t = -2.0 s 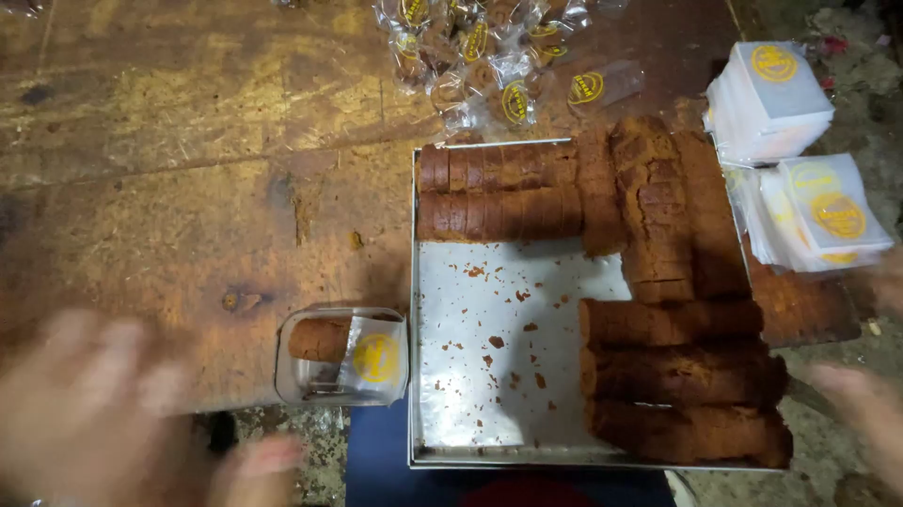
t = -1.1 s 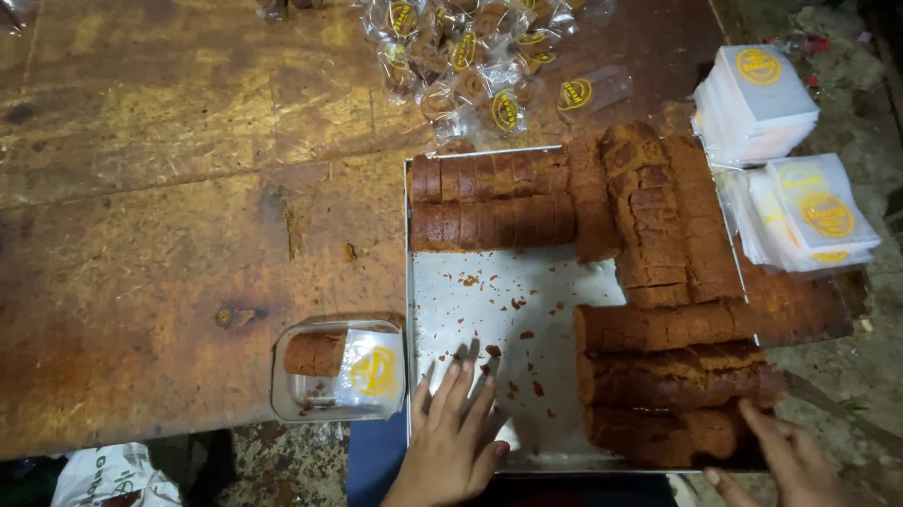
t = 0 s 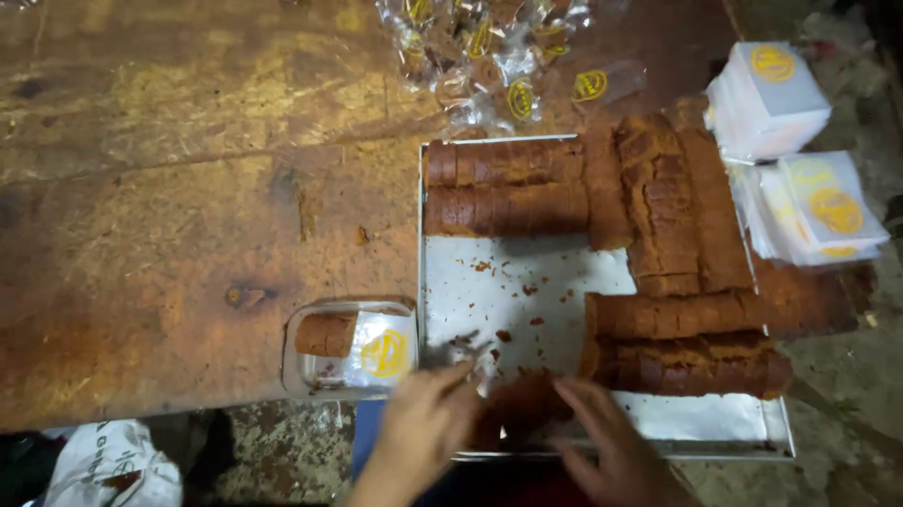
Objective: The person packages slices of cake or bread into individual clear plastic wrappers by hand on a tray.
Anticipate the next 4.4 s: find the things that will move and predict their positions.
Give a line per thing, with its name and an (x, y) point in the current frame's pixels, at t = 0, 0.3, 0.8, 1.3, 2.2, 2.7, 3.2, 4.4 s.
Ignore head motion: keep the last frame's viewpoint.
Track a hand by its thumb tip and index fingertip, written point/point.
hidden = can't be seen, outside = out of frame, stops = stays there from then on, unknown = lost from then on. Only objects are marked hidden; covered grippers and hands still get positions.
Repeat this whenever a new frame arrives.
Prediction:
sliced brown cake roll: (519, 404) (488, 420) (478, 416) stops
clear wrapper with yellow logo: hidden (374, 336) (461, 353) (459, 300) hidden hidden hidden hidden
brown cake slice: hidden hidden (520, 331) (498, 348) hidden hidden hidden hidden
clear wrapper with yellow logo: hidden hidden hidden hidden (384, 339) (506, 296) (526, 307) hidden
brown cake slice: hidden hidden hidden hidden (520, 395) (481, 331) (550, 335) hidden
left hand: (471, 408)/(474, 373) (400, 367)/(398, 361) (451, 355)/(461, 338) (477, 357)/(487, 304) (387, 362)/(391, 358) (456, 355)/(469, 295) (524, 387)/(550, 346) (485, 307)/(489, 305)
right hand: (562, 446)/(557, 385) (564, 415)/(546, 368) (522, 362)/(531, 302) (499, 370)/(488, 329) (554, 397)/(523, 365) (494, 364)/(487, 341) (541, 310)/(526, 276) (549, 428)/(525, 405)

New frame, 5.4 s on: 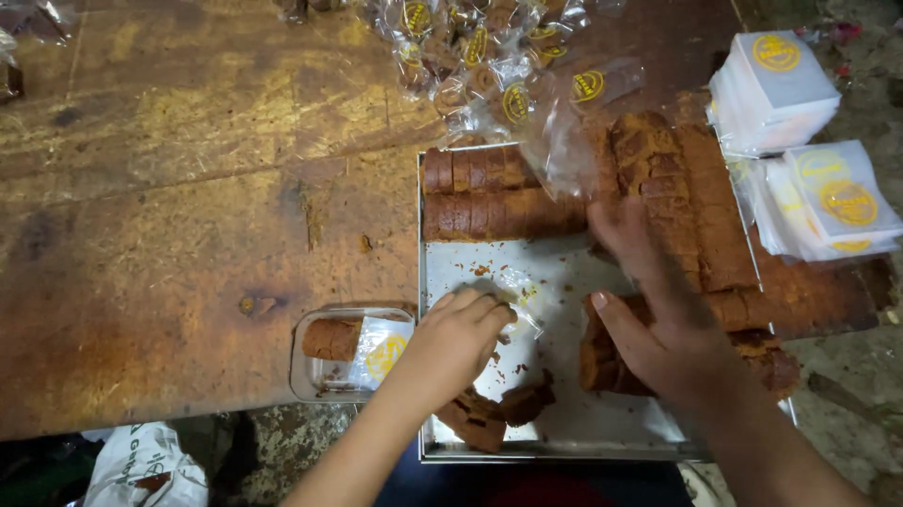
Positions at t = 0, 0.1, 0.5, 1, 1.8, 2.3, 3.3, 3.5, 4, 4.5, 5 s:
clear wrapper with yellow logo: (519, 300) (521, 300) (523, 298) (523, 322) (509, 329) (498, 312) (509, 326) (513, 327) (501, 323) (508, 291) (526, 301)
brown cake slice: (528, 401) (528, 401) (521, 406) (567, 409) (585, 374) (604, 366) (600, 305) (609, 300) (489, 383) (529, 342) (538, 334)
left hand: (496, 335)/(511, 321) (504, 332)/(517, 321) (498, 333)/(521, 315) (502, 329)/(504, 320) (461, 334)/(445, 331) (517, 444)/(491, 342) (477, 365)/(485, 350) (454, 361)/(475, 344) (480, 392)/(503, 330) (511, 409)/(536, 371) (546, 418)/(560, 382)
right hand: (599, 303)/(612, 214) (582, 319)/(596, 251) (530, 428)/(501, 408) (573, 388)/(544, 326) (587, 355)/(560, 341) (599, 348)/(579, 339) (597, 341)/(613, 299) (607, 337)/(623, 286) (507, 405)/(484, 391) (511, 366)/(516, 294) (546, 377)/(566, 339)

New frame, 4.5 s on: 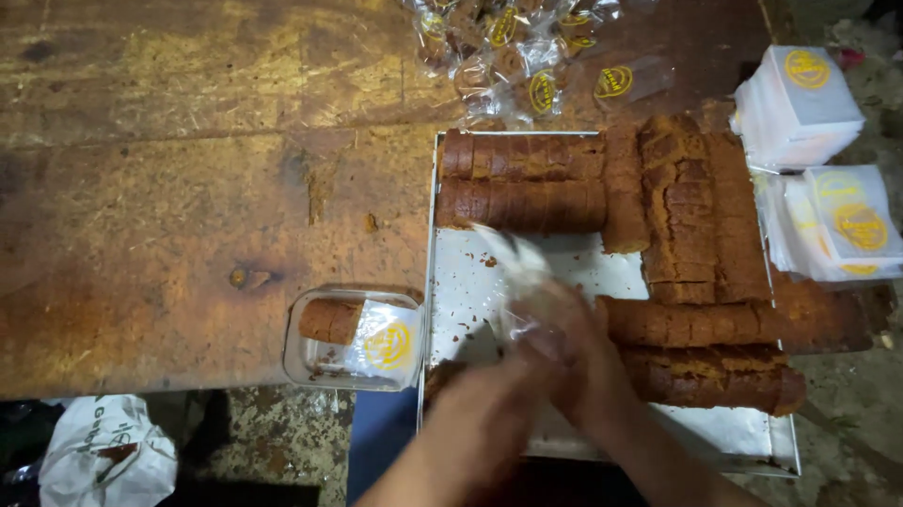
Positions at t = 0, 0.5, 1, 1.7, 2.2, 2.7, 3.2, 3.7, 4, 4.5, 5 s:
sliced brown cake roll: (443, 380) (443, 380) (443, 380) (443, 380) (443, 380) (443, 380) (443, 380) (462, 398) (472, 392) stops
clear wrapper with yellow logo: (525, 289) (545, 300) (559, 358) hidden hidden hidden hidden hidden hidden hidden hidden
brown cake slice: (543, 342) (556, 336) (577, 380) hidden hidden hidden hidden hidden hidden hidden hidden
clear wrapper with yellow logo: hidden hidden hidden hidden (520, 336) (513, 357) (539, 376) hidden hidden hidden hidden
brown cake slice: hidden hidden hidden hidden (609, 336) (563, 347) (549, 390) hidden hidden hidden hidden
clear wrapper with yellow logo: hidden hidden hidden hidden hidden hidden hidden (393, 340) (392, 334) (461, 320) hidden
brown cake slice: hidden hidden hidden hidden hidden hidden hidden hidden (533, 333) (512, 364) hidden
left hand: (520, 410)/(553, 373) (567, 424)/(584, 387) (523, 410)/(531, 366) (532, 305)/(546, 280) (490, 343)/(526, 334) (499, 385)/(527, 362) (501, 423)/(522, 386) (387, 357)/(393, 355) (412, 365)/(423, 343) (480, 383)/(498, 340) (400, 366)/(406, 362)
right hand: (521, 365)/(532, 292) (557, 379)/(580, 341) (581, 362)/(557, 337) (507, 457)/(498, 429) (614, 348)/(620, 313) (564, 380)/(590, 335) (548, 351)/(539, 319) (473, 441)/(483, 397) (537, 359)/(524, 305) (510, 383)/(495, 336) (494, 371)/(486, 334)

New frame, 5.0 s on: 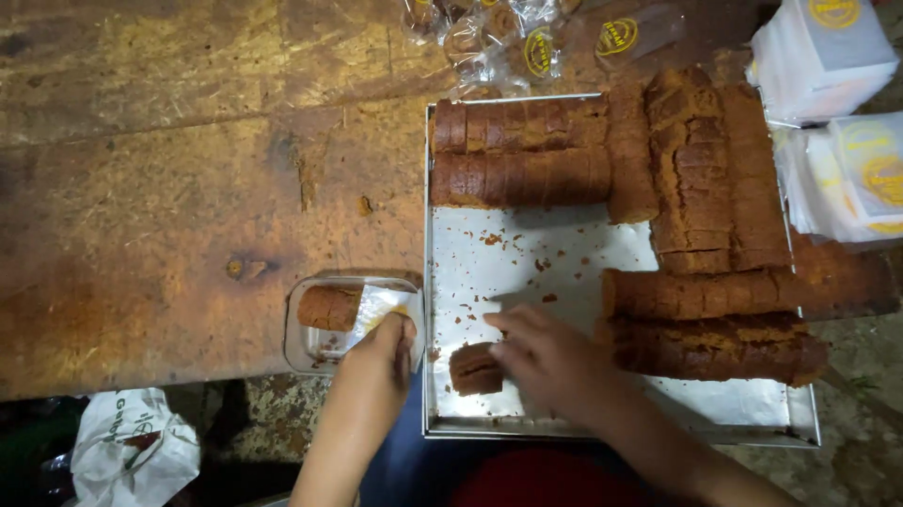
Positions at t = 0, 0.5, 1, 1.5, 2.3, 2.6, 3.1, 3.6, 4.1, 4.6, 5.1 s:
sliced brown cake roll: (477, 369) (505, 356) hidden hidden hidden hidden hidden hidden hidden hidden hidden
dark cracked sliced cake roll: (713, 348) (713, 348) (713, 348) (713, 348) (713, 348) (713, 348) (713, 348) (713, 348) (697, 349) (521, 349) (466, 343)
clear wrapper with yellow logo: (387, 313) (389, 319) (401, 328) (490, 321) hidden hidden hidden hidden hidden hidden hidden
brown cake slice: hidden hidden (529, 380) (537, 348) hidden hidden hidden hidden hidden hidden hidden
clear wrapper with yellow logo: hidden hidden hidden hidden (390, 319) (462, 341) (532, 336) hidden hidden hidden hidden
brown cake slice: hidden hidden (485, 357) (487, 356) (490, 355) (488, 345) (549, 349) hidden hidden hidden hidden
clear wrapper with yellow logo: hidden hidden hidden hidden hidden hidden hidden (389, 320) (389, 318) (389, 312) (522, 310)
left hand: (401, 346)/(406, 341) (395, 345)/(401, 342) (427, 364)/(439, 348) (499, 402)/(528, 343) (386, 343)/(400, 328) (469, 368)/(482, 313) (519, 403)/(553, 367) (409, 363)/(404, 356) (404, 338)/(406, 359) (401, 336)/(412, 329) (532, 382)/(563, 317)
right hand: (497, 348)/(488, 310) (498, 380)/(497, 341) (533, 388)/(520, 363) (521, 375)/(524, 308) (482, 388)/(475, 370) (491, 378)/(484, 366) (547, 353)/(531, 351) (825, 325)/(830, 270) (750, 388)/(782, 328) (590, 369)/(603, 316) (602, 396)/(633, 374)

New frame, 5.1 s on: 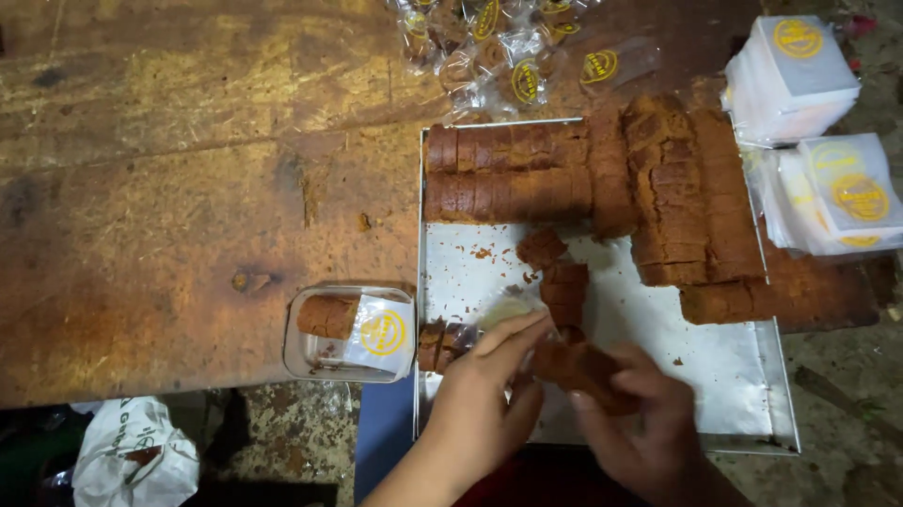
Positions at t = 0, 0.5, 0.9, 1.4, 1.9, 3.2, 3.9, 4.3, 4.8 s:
clear wrapper with yellow logo: (508, 315) (517, 319) (511, 335) hidden hidden hidden hidden hidden hidden
brown cake slice: (578, 369) (558, 347) (590, 355) hidden hidden hidden hidden hidden hidden
clear wrapper with yellow logo: hidden hidden hidden (530, 325) (532, 344) (539, 305) hidden hidden hidden
clear wrapper with yellow logo: hidden hidden hidden hidden hidden hidden (529, 326) (485, 338) (523, 301)
brown cake slice: hidden hidden hidden hidden hidden hidden hidden (562, 342) (540, 360)
left hand: (518, 384)/(546, 321) (543, 398)/(576, 365) (564, 408)/(588, 379) (513, 343)/(525, 333) (551, 387)/(562, 357) (575, 366)/(597, 342) (506, 337)/(515, 325) (457, 343)/(487, 320) (512, 378)/(543, 311)
right hand: (585, 398)/(612, 376) (559, 366)/(569, 322) (594, 347)/(566, 308) (572, 363)/(592, 332) (570, 367)/(564, 334) (587, 377)/(615, 279) (590, 361)/(584, 327) (577, 362)/(582, 319) (551, 404)/(553, 376)

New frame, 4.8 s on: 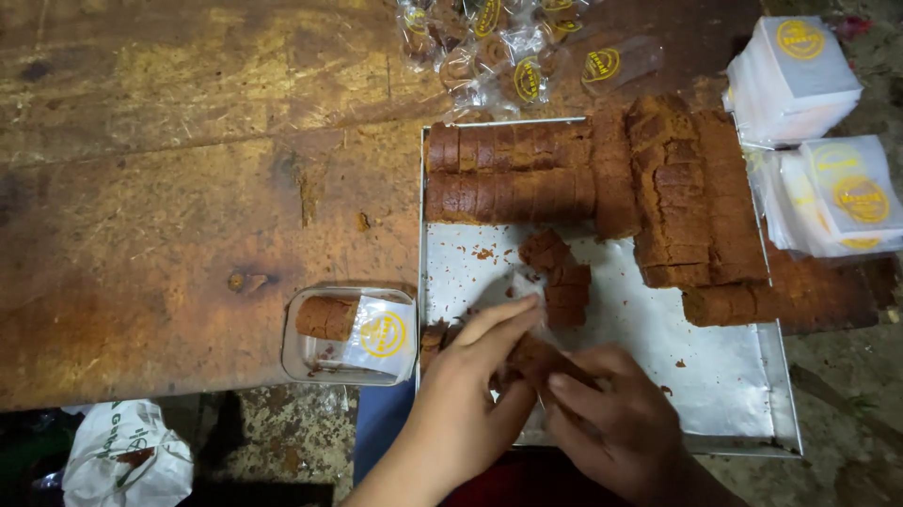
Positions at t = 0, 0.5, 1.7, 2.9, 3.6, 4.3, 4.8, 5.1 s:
clear wrapper with yellow logo: (526, 303) (546, 299) hidden hidden hidden hidden hidden hidden
brown cake slice: (543, 362) (554, 338) hidden hidden hidden hidden hidden hidden
clear wrapper with yellow logo: hidden hidden (384, 319) (511, 286) hidden hidden hidden hidden
clear wrapper with yellow logo: hidden hidden hidden hidden hidden (379, 323) (485, 306) (501, 319)
brown cake slice: hidden hidden hidden hidden hidden (540, 344) (525, 352) (511, 335)
left hand: (516, 381)/(547, 313) (554, 400)/(582, 354) (393, 372)/(403, 358) (495, 368)/(513, 315) (452, 374)/(473, 351) (405, 369)/(412, 358) (485, 388)/(515, 325) (513, 404)/(544, 360)
right hand: (555, 406)/(557, 379) (571, 386)/(585, 320) (592, 323)/(559, 290) (512, 380)/(504, 356) (550, 355)/(516, 334) (555, 347)/(544, 308) (512, 389)/(496, 363) (526, 371)/(543, 300)

